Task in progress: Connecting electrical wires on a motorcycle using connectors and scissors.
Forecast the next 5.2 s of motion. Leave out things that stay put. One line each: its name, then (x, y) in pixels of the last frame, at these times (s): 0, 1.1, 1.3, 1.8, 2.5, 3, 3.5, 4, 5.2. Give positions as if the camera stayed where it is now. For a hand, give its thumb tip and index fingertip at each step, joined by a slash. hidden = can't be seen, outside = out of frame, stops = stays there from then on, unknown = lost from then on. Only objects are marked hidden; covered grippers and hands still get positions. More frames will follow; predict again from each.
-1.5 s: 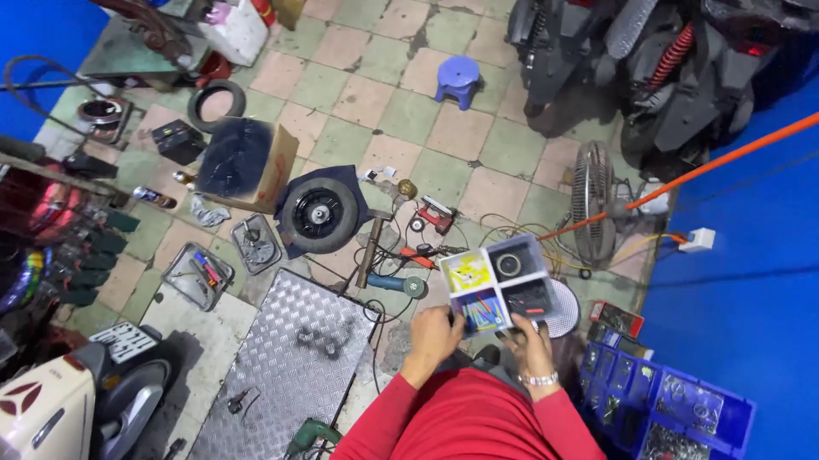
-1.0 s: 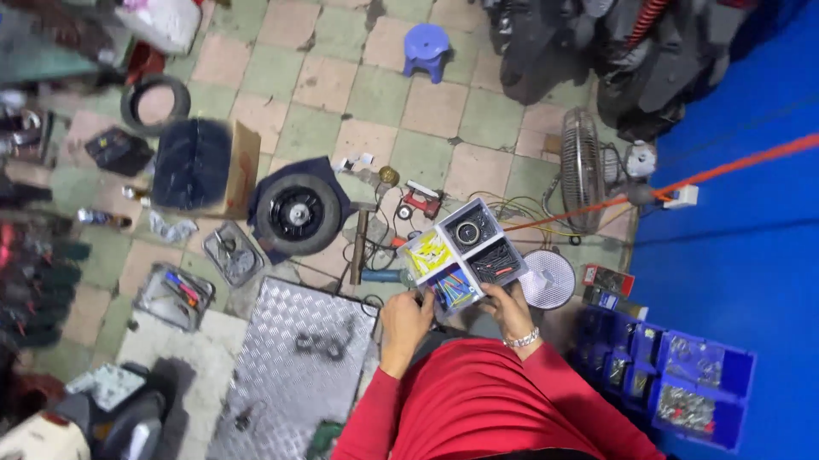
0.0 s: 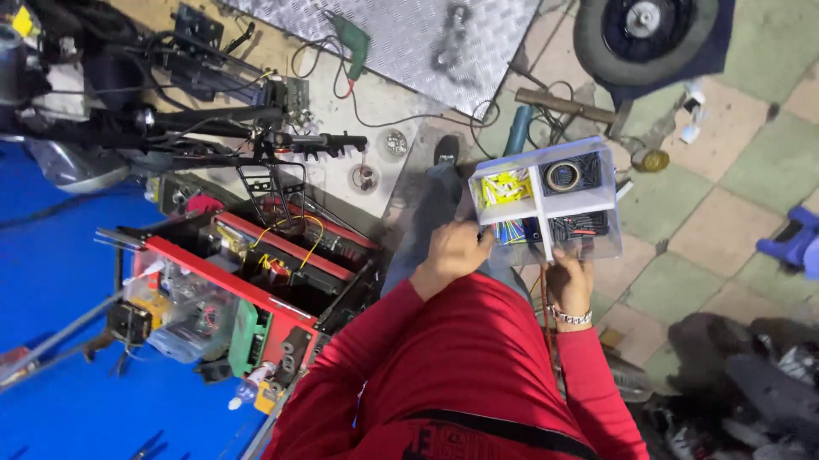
clear plastic compartment box of connectors: (543, 207) outside outside outside outside outside outside stops
left hand: (493, 232)/(473, 244) outside outside outside (17, 37)/(37, 40) (16, 27)/(35, 38) outside outside outside
right hand: (552, 247)/(573, 232) outside outside outside outside outside outside outside outside

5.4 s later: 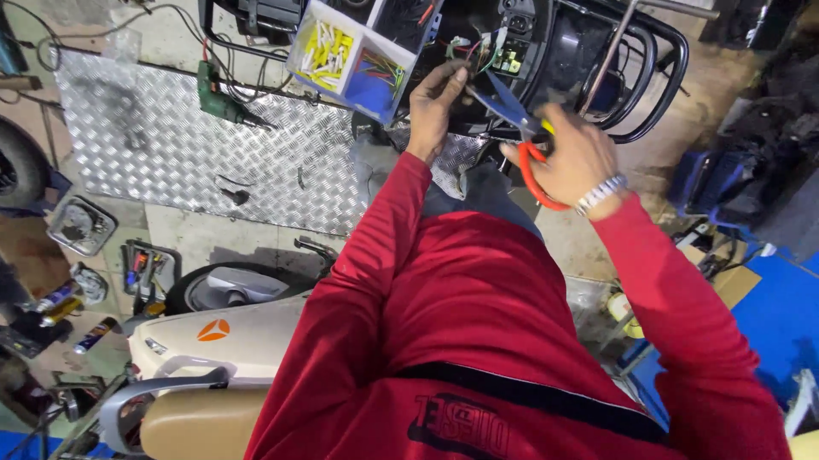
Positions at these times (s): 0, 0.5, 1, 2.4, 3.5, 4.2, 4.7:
scissors with orange and yellow handles: (530, 128) (509, 105) (510, 97) (550, 126) (529, 129) (510, 111) (509, 106)
left hand: (464, 75)/(468, 63) (465, 75)/(470, 70) (469, 62)/(473, 60) (449, 88)/(433, 84) (465, 64)/(464, 51) (478, 70)/(479, 61) (478, 72)/(478, 65)
right hand: (502, 146)/(538, 127) (495, 119)/(522, 98) (511, 113)/(523, 83) (537, 141)/(554, 125) (511, 138)/(537, 123) (491, 119)/(516, 109) (491, 119)/(517, 96)

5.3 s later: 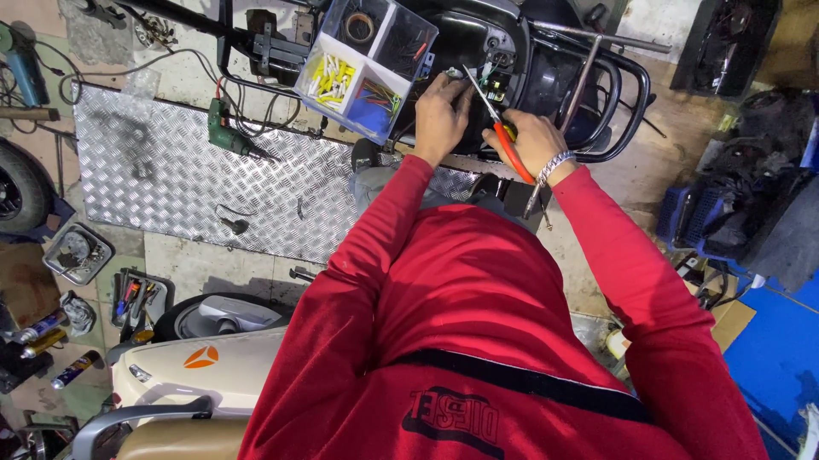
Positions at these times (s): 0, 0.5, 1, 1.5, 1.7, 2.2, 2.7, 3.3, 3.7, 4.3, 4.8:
scissors with orange and yellow handles: (496, 121) (502, 115) (504, 114) (509, 103) (510, 99) (539, 80) (521, 118) (518, 125) (515, 131) (512, 123) (506, 125)
left hand: (470, 89)/(471, 83) (470, 88)/(470, 84) (469, 90)/(470, 84) (467, 83)/(466, 79) (467, 83)/(467, 79) (464, 80)/(463, 68) (473, 90)/(460, 93) (475, 90)/(441, 52) (476, 90)/(475, 77) (471, 89)/(457, 75) (465, 86)/(466, 83)
right hand: (482, 131)/(504, 115) (487, 127)/(500, 126) (488, 125)/(511, 108) (492, 115)/(516, 94) (494, 111)/(520, 91) (519, 79)/(540, 69) (504, 126)/(529, 110) (499, 133)/(526, 115) (496, 146)/(526, 130) (496, 133)/(522, 126) (489, 133)/(516, 125)

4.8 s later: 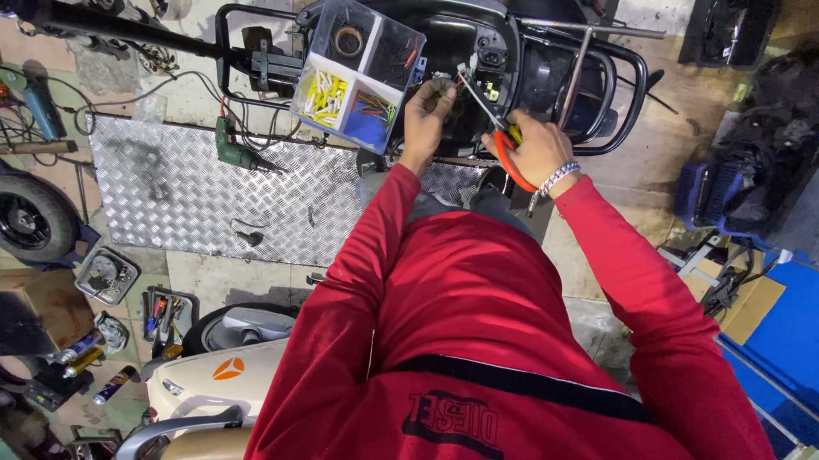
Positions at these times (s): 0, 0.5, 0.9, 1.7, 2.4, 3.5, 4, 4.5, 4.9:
scissors with orange and yellow handles: (498, 125) (488, 122) (491, 118) (491, 113) (493, 108) (495, 106) (497, 115) (501, 115) (504, 111)
left hand: (455, 90)/(455, 87) (455, 92)/(456, 91) (462, 97)/(459, 92) (462, 92)/(457, 94) (459, 86)/(459, 85) (461, 89)/(464, 81) (460, 88)/(457, 96) (461, 93)/(459, 96) (464, 94)/(452, 104)
right hand: (482, 136)/(509, 124) (472, 132)/(499, 118) (487, 132)/(503, 112) (495, 131)/(504, 102) (496, 124)/(504, 101) (478, 117)/(491, 124) (500, 134)/(504, 105) (501, 127)/(507, 104) (505, 125)/(514, 108)

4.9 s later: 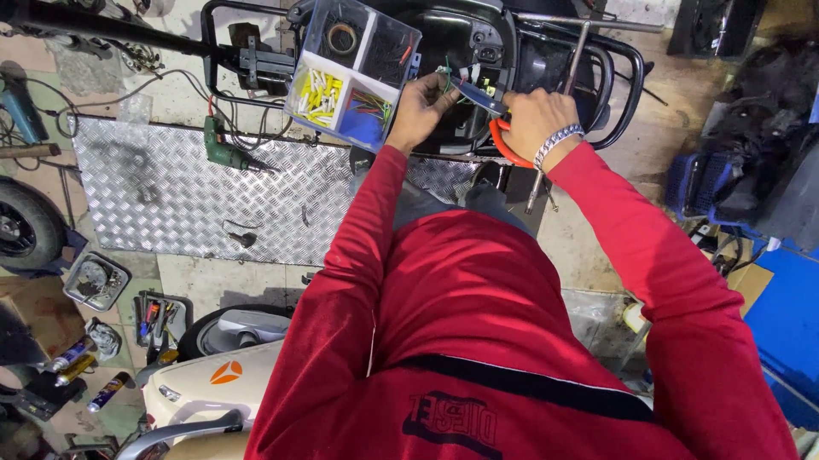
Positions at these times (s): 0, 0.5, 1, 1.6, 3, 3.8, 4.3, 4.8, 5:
scissors with orange and yellow handles: (499, 109) (495, 114) (489, 118) (481, 116) (554, 86) (535, 112) (561, 112) (578, 114) (572, 115)
bundle of colored wires with white plugs: (447, 77) (447, 76) (443, 76) (442, 76) (442, 94) (427, 92) stops
left hand: (459, 92)/(447, 102) (460, 89)/(459, 84) (454, 84)/(457, 85) (446, 82)/(451, 85) (448, 97)/(449, 92) (432, 114)/(430, 107) unknown
right hand: (501, 122)/(509, 105) (510, 123)/(504, 102) (495, 134)/(499, 109) (486, 132)/(495, 111) (535, 84)/(546, 87) (514, 117)/(532, 112) (540, 110)/(546, 115) (560, 116)/(562, 119) (558, 114)/(558, 121)

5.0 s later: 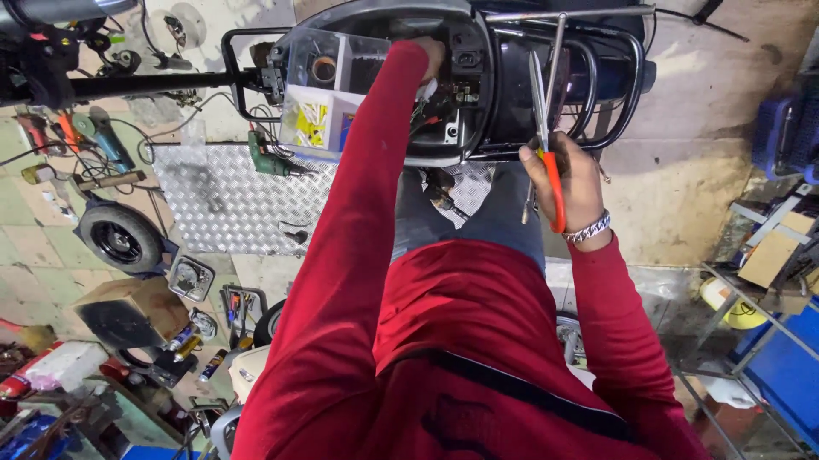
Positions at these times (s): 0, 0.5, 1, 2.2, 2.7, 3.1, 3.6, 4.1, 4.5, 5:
scissors with orange and yellow handles: (544, 146) (546, 140) (547, 145) (545, 146) (541, 142) (542, 139) (509, 99) (473, 82) (472, 77) (474, 75)
wire with red tip: (433, 120) (433, 120) (433, 120) (433, 120) (433, 120) (432, 103) (431, 82) (420, 67) (431, 64) (434, 65)
left hand: (423, 57)/(435, 47) (448, 55)/(445, 49) (439, 77)/(438, 78) unknown
right hand: (525, 148)/(532, 150) (523, 147)/(530, 146) (524, 152)/(534, 151) (521, 150)/(530, 151) (517, 153)/(532, 157) (516, 151)/(526, 145) (490, 114)/(514, 92) (467, 107)/(489, 71) (468, 101)/(488, 72) (477, 96)/(494, 82)

